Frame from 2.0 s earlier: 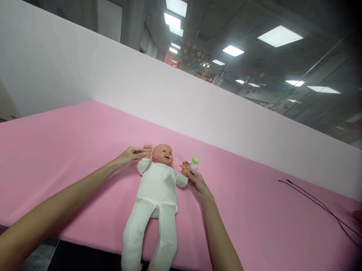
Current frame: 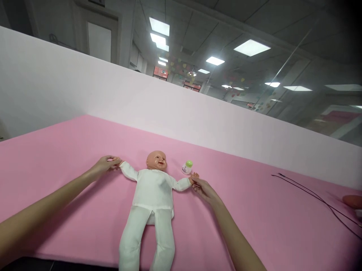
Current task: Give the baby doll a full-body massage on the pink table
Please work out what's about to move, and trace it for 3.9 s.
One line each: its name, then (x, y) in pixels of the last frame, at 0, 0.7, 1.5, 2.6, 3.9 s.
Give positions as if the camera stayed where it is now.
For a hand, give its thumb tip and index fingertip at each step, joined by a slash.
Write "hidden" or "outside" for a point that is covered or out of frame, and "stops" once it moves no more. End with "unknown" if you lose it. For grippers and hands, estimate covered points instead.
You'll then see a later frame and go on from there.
left hand: (124, 160)/(120, 161) (157, 170)/(158, 167) (183, 161)/(188, 160) (153, 179)/(147, 165) (157, 190)/(155, 174)
right hand: (191, 176)/(191, 180) (196, 174)/(199, 172) (175, 170)/(178, 158) (161, 180)/(166, 172) (151, 188)/(153, 174)

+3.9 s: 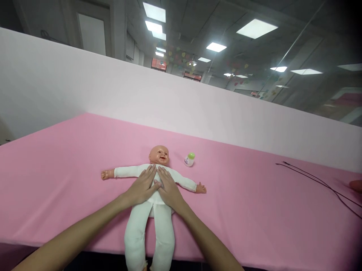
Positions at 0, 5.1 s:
left hand: (161, 183)/(159, 168) (123, 206)/(128, 202)
right hand: (155, 181)/(156, 168) (187, 165)/(188, 172)

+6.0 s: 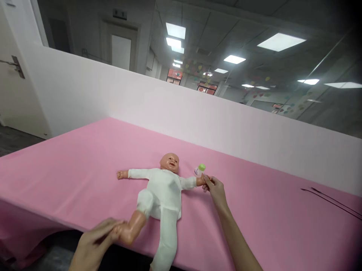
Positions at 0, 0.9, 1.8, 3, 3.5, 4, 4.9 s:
left hand: (123, 228)/(127, 228) (117, 250)/(122, 253) (110, 268)/(119, 266) (132, 223)/(136, 222) (125, 237)/(129, 240) (142, 205)/(146, 203) (133, 222)/(138, 226)
right hand: (202, 175)/(203, 183) (201, 177)/(202, 183) (200, 178)/(202, 185) (191, 176)/(191, 181) (199, 175)/(199, 182) (181, 178)/(183, 182) (192, 175)/(193, 180)

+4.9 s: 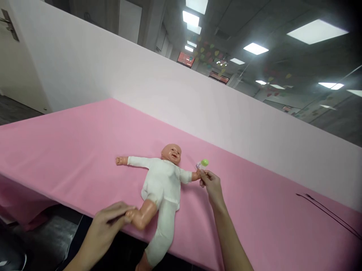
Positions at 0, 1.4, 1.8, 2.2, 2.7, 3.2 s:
left hand: (133, 213)/(138, 216) (131, 158)/(126, 153) (130, 159)/(124, 161) (134, 165)/(129, 163) (168, 159)/(161, 158) (145, 144)/(141, 148)

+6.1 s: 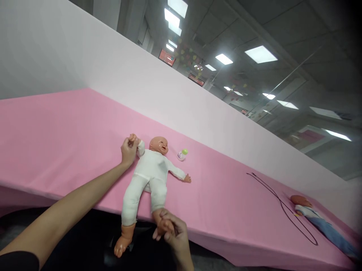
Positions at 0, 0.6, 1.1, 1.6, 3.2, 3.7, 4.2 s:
baby doll in white outfit: (150, 175) (152, 175) (153, 176) (155, 177) (153, 178) (154, 181) (153, 178)
left hand: (137, 140)/(134, 144) (137, 141)/(135, 145) (151, 156)/(146, 156) (131, 139)/(130, 142) (155, 158)/(150, 157) (140, 139)/(137, 144) (140, 141)/(138, 146)
right hand: (164, 235)/(162, 214) (161, 225)/(159, 207) (169, 201)/(164, 189) (161, 243)/(160, 220) (168, 189)/(164, 178) (167, 224)/(162, 206) (164, 217)/(162, 198)

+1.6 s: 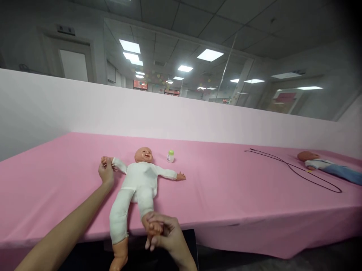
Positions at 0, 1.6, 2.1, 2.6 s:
left hand: (111, 158)/(112, 163) (136, 167)/(133, 168) (117, 155)/(118, 161) (119, 157)/(119, 163)
right hand: (149, 240)/(147, 220) (147, 186)/(146, 180) (149, 218)/(146, 205) (147, 213)/(147, 199)

